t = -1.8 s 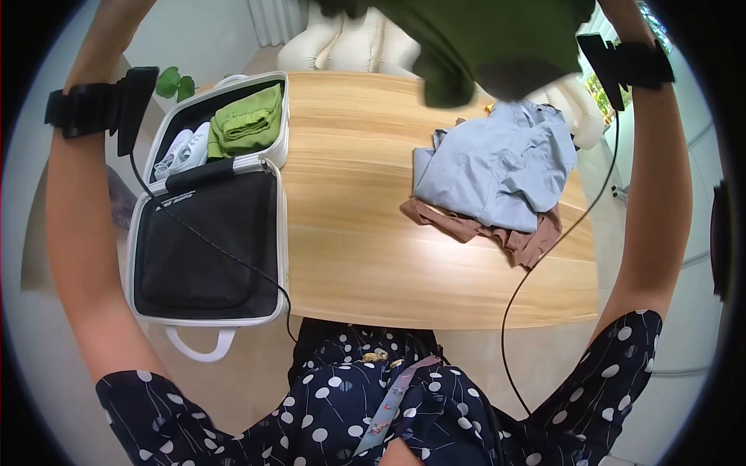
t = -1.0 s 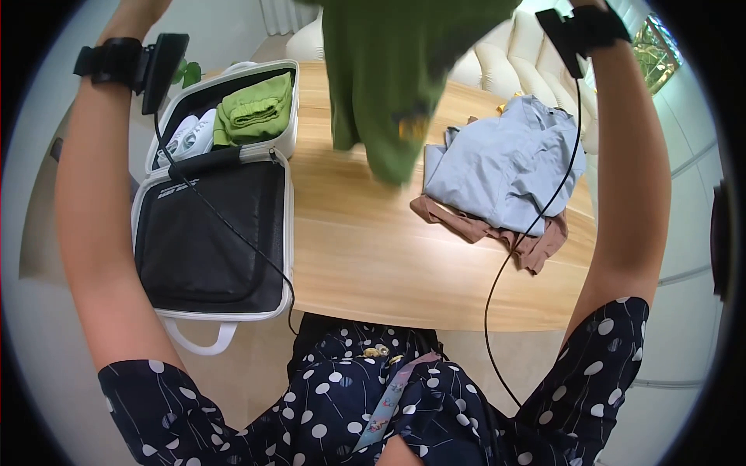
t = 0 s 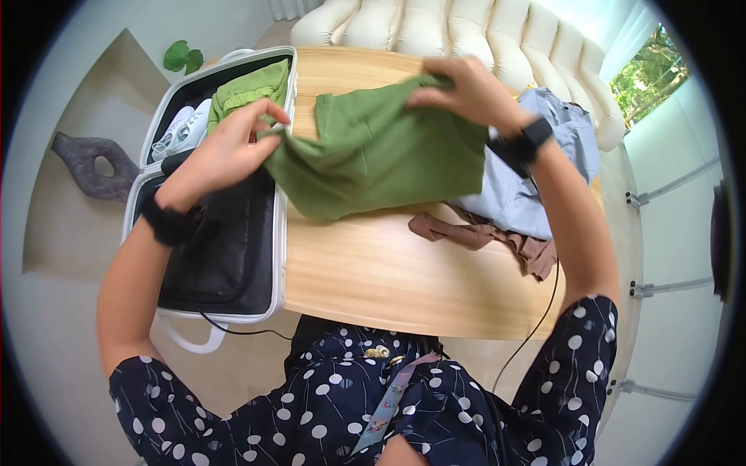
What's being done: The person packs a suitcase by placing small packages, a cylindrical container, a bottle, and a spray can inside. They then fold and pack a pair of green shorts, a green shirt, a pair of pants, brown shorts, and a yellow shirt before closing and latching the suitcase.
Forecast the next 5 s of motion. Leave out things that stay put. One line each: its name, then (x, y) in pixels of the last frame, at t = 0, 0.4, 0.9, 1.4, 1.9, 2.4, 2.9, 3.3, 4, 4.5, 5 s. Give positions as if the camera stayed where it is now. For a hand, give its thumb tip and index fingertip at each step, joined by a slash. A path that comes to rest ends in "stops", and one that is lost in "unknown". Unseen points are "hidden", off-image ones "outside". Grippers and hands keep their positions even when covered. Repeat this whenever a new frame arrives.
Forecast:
dark green T-shirt: (379, 149) (349, 140) (372, 134) (374, 137) (359, 158) (359, 158) (359, 158) (359, 158) (354, 164) (346, 163) (332, 161)
blue-gray long-sleeved shirt: (542, 163) (542, 163) (542, 163) (542, 163) (529, 171) (506, 174) (496, 163) (469, 146) stops
white hard-shell suitcase: (216, 192) (216, 192) (216, 192) (216, 192) (216, 192) (179, 195) (177, 164) (188, 150) (195, 145) stops
left hand: (272, 143)/(280, 129) (284, 109)/(283, 98) (333, 85)/(331, 83) (352, 150)/(348, 136) (346, 202)/(353, 183) (269, 268)/(260, 229) (206, 247)/(205, 225) (202, 225)/(202, 207) (338, 148)/(331, 134) (325, 137)/(318, 132) (303, 135)/(301, 130)
right hand: (408, 103)/(427, 84) (360, 150)/(358, 117) (339, 221)/(338, 168) (430, 201)/(429, 178) (472, 206)/(468, 175) (460, 211)/(468, 177) (461, 213)/(469, 179) (458, 201)/(465, 176) (358, 177)/(385, 179) (354, 165)/(366, 161) (352, 193)/(340, 153)

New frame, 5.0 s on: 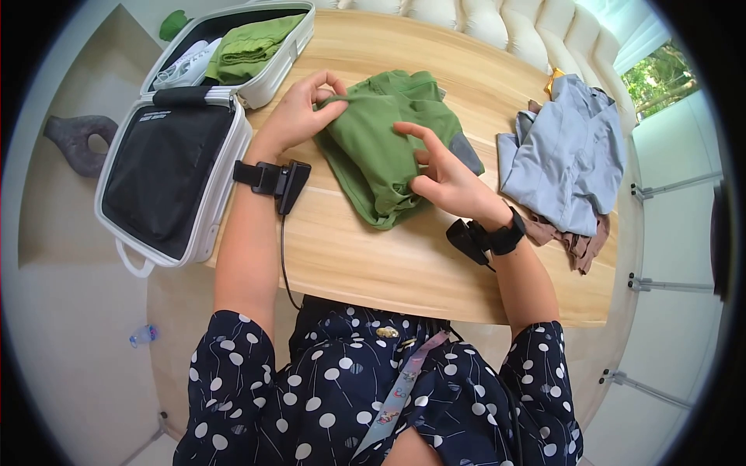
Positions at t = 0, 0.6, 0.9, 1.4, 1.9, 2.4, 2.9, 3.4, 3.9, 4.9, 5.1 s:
dark green T-shirt: (387, 142) (398, 146) (400, 140) (402, 147) (404, 119) (393, 120) (402, 128) (358, 117) (277, 38) outside outside
left hand: (345, 106)/(341, 99) (381, 175)/(381, 152) (389, 240)/(405, 163) (353, 200)/(379, 161) (346, 114)/(351, 126) (352, 113)/(330, 128) (358, 117)/(348, 98) (303, 99)/(312, 85) (218, 38)/(233, 17) (173, 10)/(179, 3) (174, 13)/outside
right hand: (414, 184)/(397, 132) (457, 146)/(471, 128) (457, 165)/(476, 154) (488, 174)/(451, 155) (471, 114)/(458, 112) (447, 115)/(463, 131) (442, 121)/(437, 115) (425, 104)/(409, 103) (338, 28)/(329, 17) outside outside

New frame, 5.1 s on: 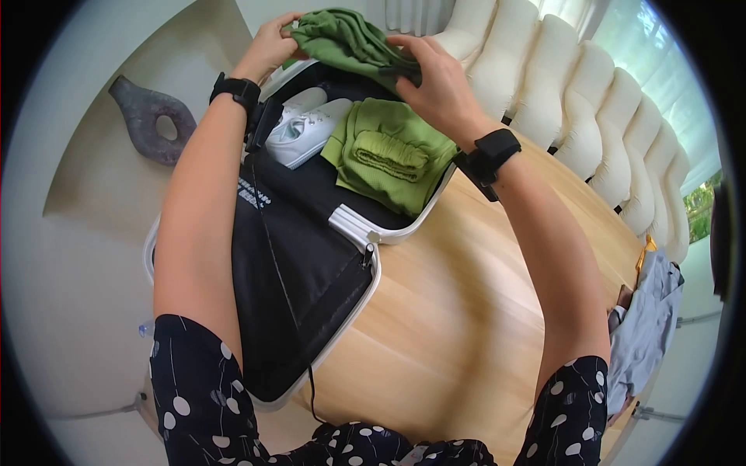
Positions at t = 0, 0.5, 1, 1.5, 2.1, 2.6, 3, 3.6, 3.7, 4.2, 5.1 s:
dark green T-shirt: (352, 44) (351, 81) (369, 94) (343, 104) (332, 99) stops
blue-gray long-sleeved shirt: (645, 320) (645, 320) (645, 320) (645, 320) (645, 320) (601, 297) (616, 326) (571, 292) (517, 318) (499, 305) (488, 329)
left hand: (298, 43)/(315, 18) (293, 76)/(318, 66) (345, 94)/(350, 71) (318, 84)/(318, 74) (539, 245)/(546, 221) (568, 339)/(564, 318) (580, 323)/(574, 310) (501, 197)/(502, 227) (484, 238)/(468, 247) (520, 223)/(517, 189) (524, 271)/(537, 265)
right hand: (404, 72)/(398, 39) (395, 118)/(362, 104) (404, 124)/(379, 99) (515, 211)/(517, 180) (611, 303)/(618, 305) (624, 312)/(636, 317) (681, 297)/(675, 291) (659, 347)/(651, 342) (587, 385)/(582, 379) (576, 306)/(581, 292) (524, 393)/(542, 354)

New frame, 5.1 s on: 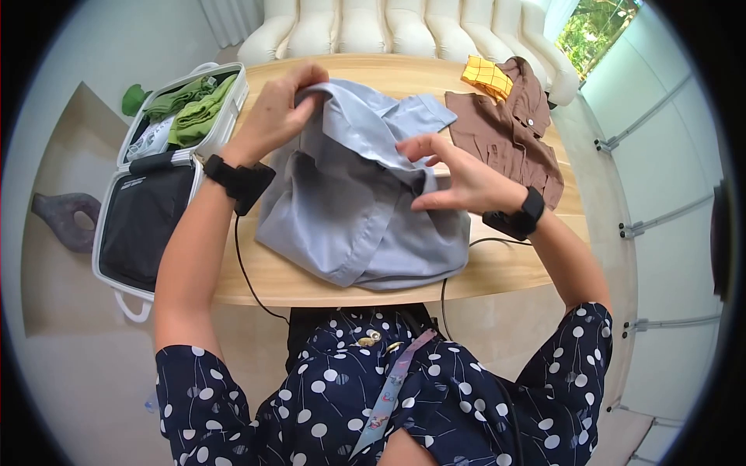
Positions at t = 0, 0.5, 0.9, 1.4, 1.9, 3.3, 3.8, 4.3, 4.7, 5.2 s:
blue-gray long-sleeved shirt: (359, 186) (323, 109) (330, 80) (342, 35) (351, 44) (384, 137) (402, 105) (420, 75) (511, 95) (481, 89)
left hand: (317, 96)/(325, 85) outside unknown
right hand: (417, 209)/(408, 162) outside/(468, 2) unknown

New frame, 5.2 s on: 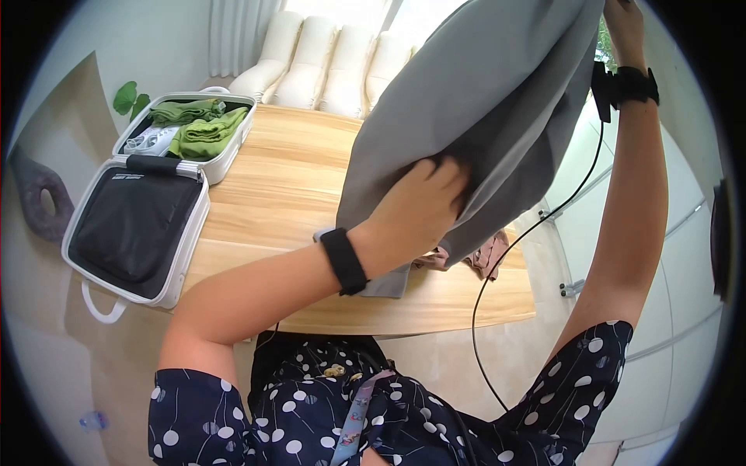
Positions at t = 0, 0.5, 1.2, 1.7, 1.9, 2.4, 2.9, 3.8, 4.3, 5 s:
blue-gray long-sleeved shirt: (472, 134) (446, 115) (451, 132) (464, 151) (453, 155) (462, 159) (478, 163) (422, 101) (360, 180) (415, 149)
left hand: (447, 214)/(447, 195) (395, 178)/(378, 166) (342, 217)/(345, 204) (368, 254)/(369, 240) (328, 227)/(324, 221) (316, 245)/(317, 237) (322, 228)/(326, 221) unknown

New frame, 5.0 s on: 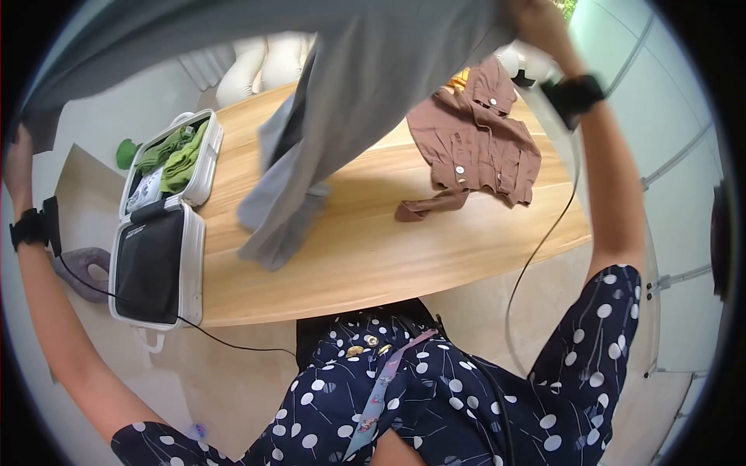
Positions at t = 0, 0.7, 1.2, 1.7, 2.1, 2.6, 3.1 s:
blue-gray long-sleeved shirt: (356, 87) (480, 122) (405, 92) (381, 33) outside (362, 81) (196, 57)

